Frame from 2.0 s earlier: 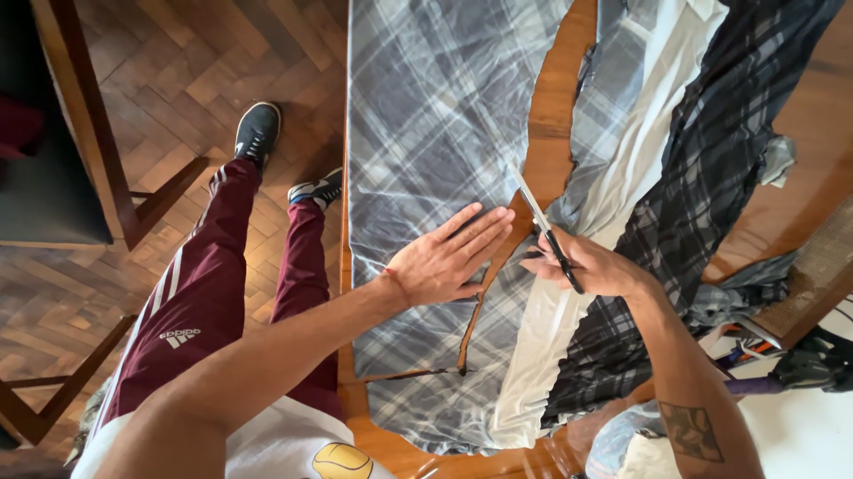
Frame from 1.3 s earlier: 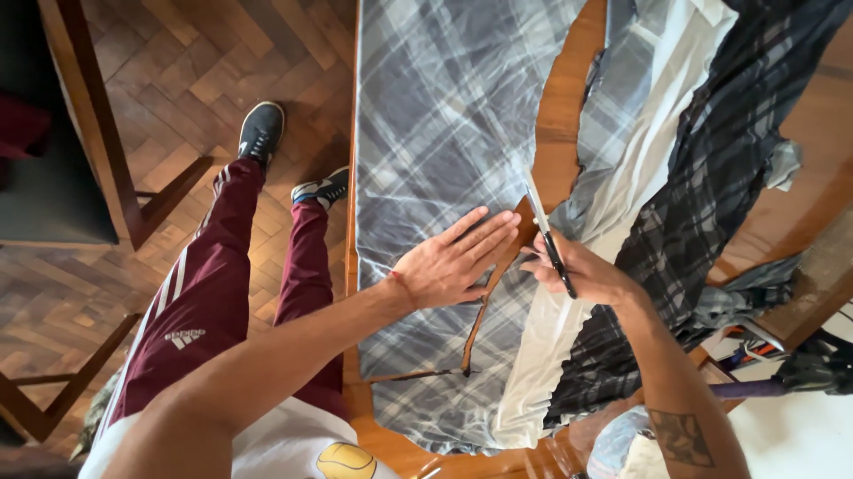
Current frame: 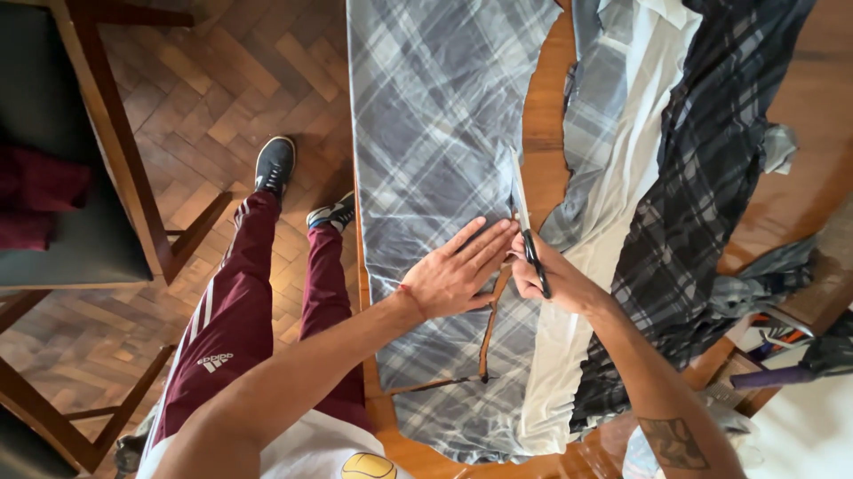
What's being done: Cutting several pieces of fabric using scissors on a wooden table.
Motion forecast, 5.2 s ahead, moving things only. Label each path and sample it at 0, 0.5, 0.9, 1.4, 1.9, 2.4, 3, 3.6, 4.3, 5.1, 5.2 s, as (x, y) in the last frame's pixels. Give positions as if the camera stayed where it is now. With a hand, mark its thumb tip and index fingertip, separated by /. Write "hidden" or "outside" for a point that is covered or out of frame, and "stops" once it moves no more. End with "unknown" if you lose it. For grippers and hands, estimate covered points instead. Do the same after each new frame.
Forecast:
black-handled scissors: (525, 226) (523, 225) (523, 222) (525, 219) (517, 215) (516, 216) (515, 208) (518, 202) (515, 198) (519, 193) (519, 192)
left hand: (494, 302)/(514, 236) (494, 303)/(512, 239) (495, 304)/(514, 237) (502, 267)/(524, 202) (503, 265)/(525, 199) (500, 268)/(524, 200) (500, 266)/(524, 203) (502, 270)/(523, 202) stops
right hand: (517, 260)/(512, 256) (512, 257)/(511, 262) (511, 252)/(509, 262) (515, 250)/(511, 262) (501, 247)/(502, 255) (498, 246)/(497, 249) (497, 235)/(497, 222) (498, 230)/(504, 240) (491, 231)/(503, 240) (499, 221)/(505, 233) (499, 223)/(507, 234)

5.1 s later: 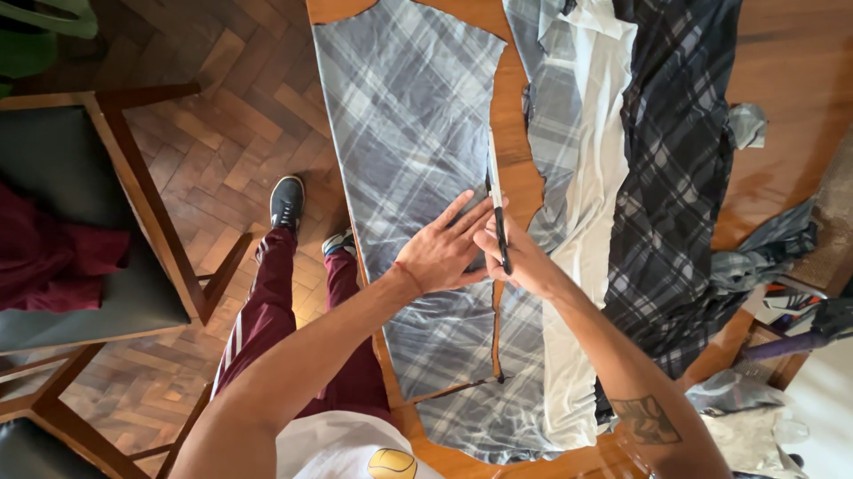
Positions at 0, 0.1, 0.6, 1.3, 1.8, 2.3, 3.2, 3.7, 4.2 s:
black-handled scissors: (497, 204) (497, 203) (542, 231) (544, 196) (540, 173) (711, 456) (494, 477) (493, 416) (499, 404)
left hand: (494, 274)/(498, 212) (492, 274)/(497, 212) (490, 278)/(499, 221) (477, 289)/(491, 236) (439, 392)/(470, 361) (413, 441)/(447, 425) (431, 461)/(434, 439) outside/(248, 470) outside/(222, 469)
right hand: (482, 232)/(491, 240) (482, 233)/(493, 242) (527, 236)/(517, 237) (537, 204)/(566, 197) (529, 185)/(557, 176) (639, 426)/(682, 438) outside (484, 433)/(513, 428) (490, 423)/(513, 425)

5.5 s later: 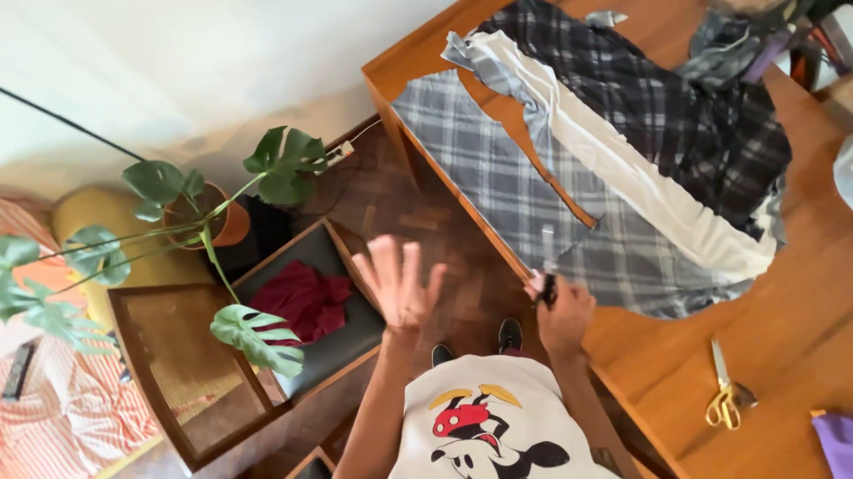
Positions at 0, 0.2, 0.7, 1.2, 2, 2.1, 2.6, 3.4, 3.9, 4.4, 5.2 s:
black-handled scissors: (548, 273) (612, 309) (698, 401) (794, 378) (819, 370) (819, 370) (819, 370) (819, 370) (833, 364) (606, 233) (603, 230)
left hand: (440, 266)/(411, 240) (364, 266)/(318, 254) (451, 286)/(449, 295) (547, 288)/(541, 284) (569, 247)/(563, 244) (567, 236)/(562, 233) (553, 190)/(550, 191) (597, 219)/(599, 212) (599, 214)/(601, 209) (607, 202)/(608, 198) (607, 201)/(609, 196)
right hand: (541, 291)/(557, 277) (583, 312)/(595, 309) (666, 400)/(661, 396) (768, 384)/(786, 392) (782, 340)/(791, 342) (755, 326)/(765, 330) (765, 382)/(767, 379) (797, 382)/(840, 391) (817, 357)/(790, 358) (613, 235)/(588, 255) (607, 228)/(582, 244)

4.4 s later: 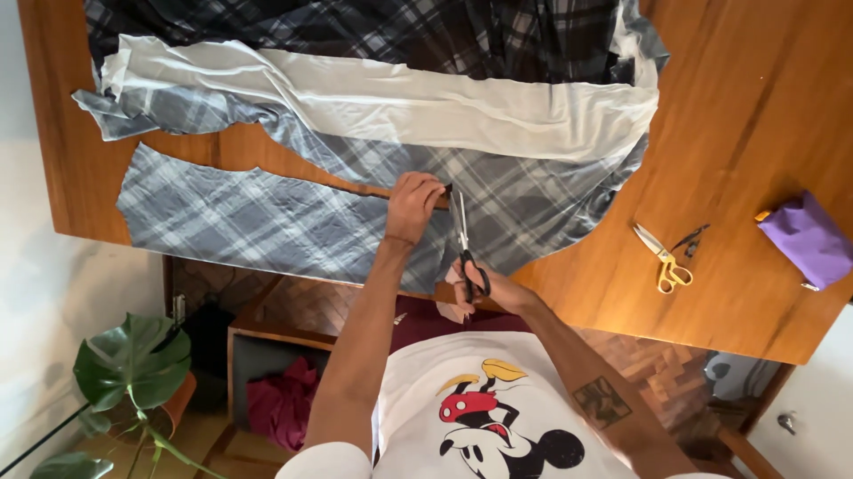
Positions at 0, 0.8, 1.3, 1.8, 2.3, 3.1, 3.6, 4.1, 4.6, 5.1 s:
black-handled scissors: (464, 245) (459, 238) (453, 216) (453, 211) (452, 202) (452, 189) (457, 186) (455, 167) (454, 159) (456, 171)
left hand: (441, 190)/(438, 186) (440, 193)/(437, 188) (441, 198)/(437, 192) (440, 200)/(437, 193) (441, 204)/(438, 197) (435, 214)/(434, 203) (438, 215)/(434, 204) (438, 212)/(433, 204) (439, 214)/(433, 205) (412, 185)/(407, 182)
right hand: (470, 261)/(462, 283) (459, 251)/(450, 269) (445, 235)/(443, 249) (441, 229)/(437, 234) (439, 220)/(439, 230) (442, 209)/(435, 223) (452, 199)/(445, 221) (449, 182)/(445, 204) (448, 173)/(442, 194) (458, 178)/(457, 218)

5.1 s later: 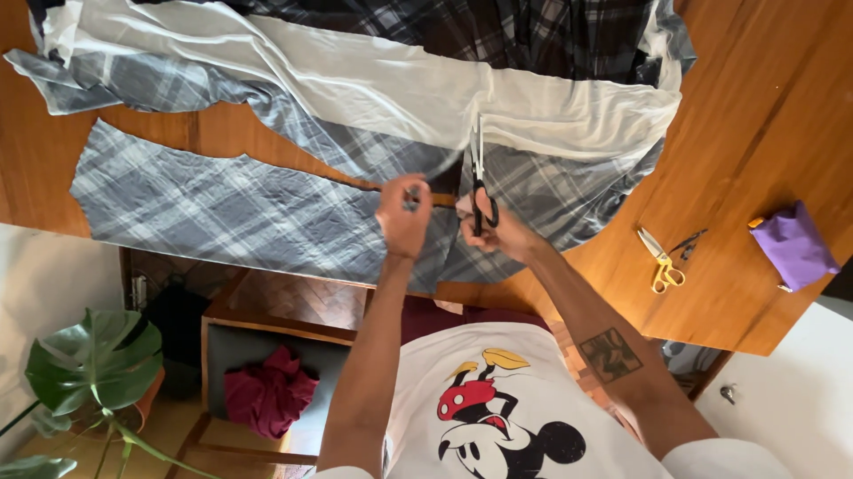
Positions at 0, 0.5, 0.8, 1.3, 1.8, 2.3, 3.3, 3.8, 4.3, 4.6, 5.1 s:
black-handled scissors: (477, 176) (475, 178) (474, 172) (473, 157) (476, 151) (475, 136) (483, 125) (557, 219) (838, 186) outside outside
white and grey plaid fabric strip: (267, 69) (267, 69) (275, 69) (281, 69) (280, 70) (276, 70) (215, 57) (373, 201) (769, 300) outside outside
left hand: (428, 189)/(424, 186) (444, 147)/(440, 120) (459, 131)/(460, 120) (462, 144)/(463, 131) (461, 151)/(460, 134) (454, 154)/(452, 139) (271, 179)/(267, 169) (503, 348)/(512, 333) (532, 338)/(535, 277) (588, 334)/(591, 305) (640, 354)/(641, 337)
right hand: (483, 186)/(475, 225) (478, 190)/(463, 222) (471, 190)/(463, 211) (465, 181)/(457, 194) (468, 171)/(453, 180) (474, 155)/(461, 174) (487, 151)/(472, 174) (485, 262)/(445, 239) (777, 218)/(747, 186) outside outside

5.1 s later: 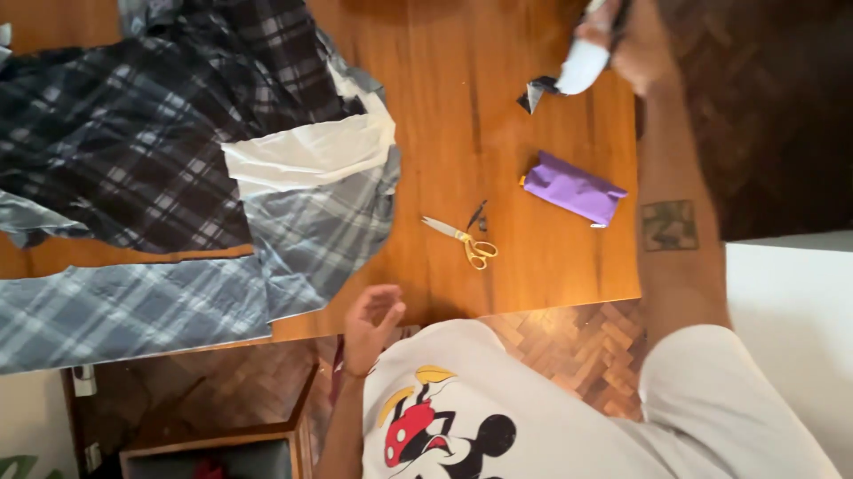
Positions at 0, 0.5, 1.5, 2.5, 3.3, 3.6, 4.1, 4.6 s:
black-handled scissors: (621, 16) (590, 92) (312, 384) (377, 317) (502, 131) (496, 123) (475, 123) (475, 123)
white and grey plaid fabric strip: (578, 67) (545, 70) (545, 70) (545, 70) (545, 70) (545, 70) (545, 70) hidden
left hand: (403, 306)/(399, 290) (410, 292)/(404, 276) (305, 389)/(306, 357) (233, 431)/(242, 425) (366, 338)/(357, 320) (346, 341)/(336, 323) (178, 267)/(173, 258) (126, 276)/(117, 260)
right hand: (593, 28)/(614, 9) (558, 124)/(565, 111) (359, 369)/(344, 350) (387, 341)/(378, 329) (494, 155)/(508, 144) (494, 149)/(505, 133) (292, 250)/(296, 239) (260, 260)/(252, 241)

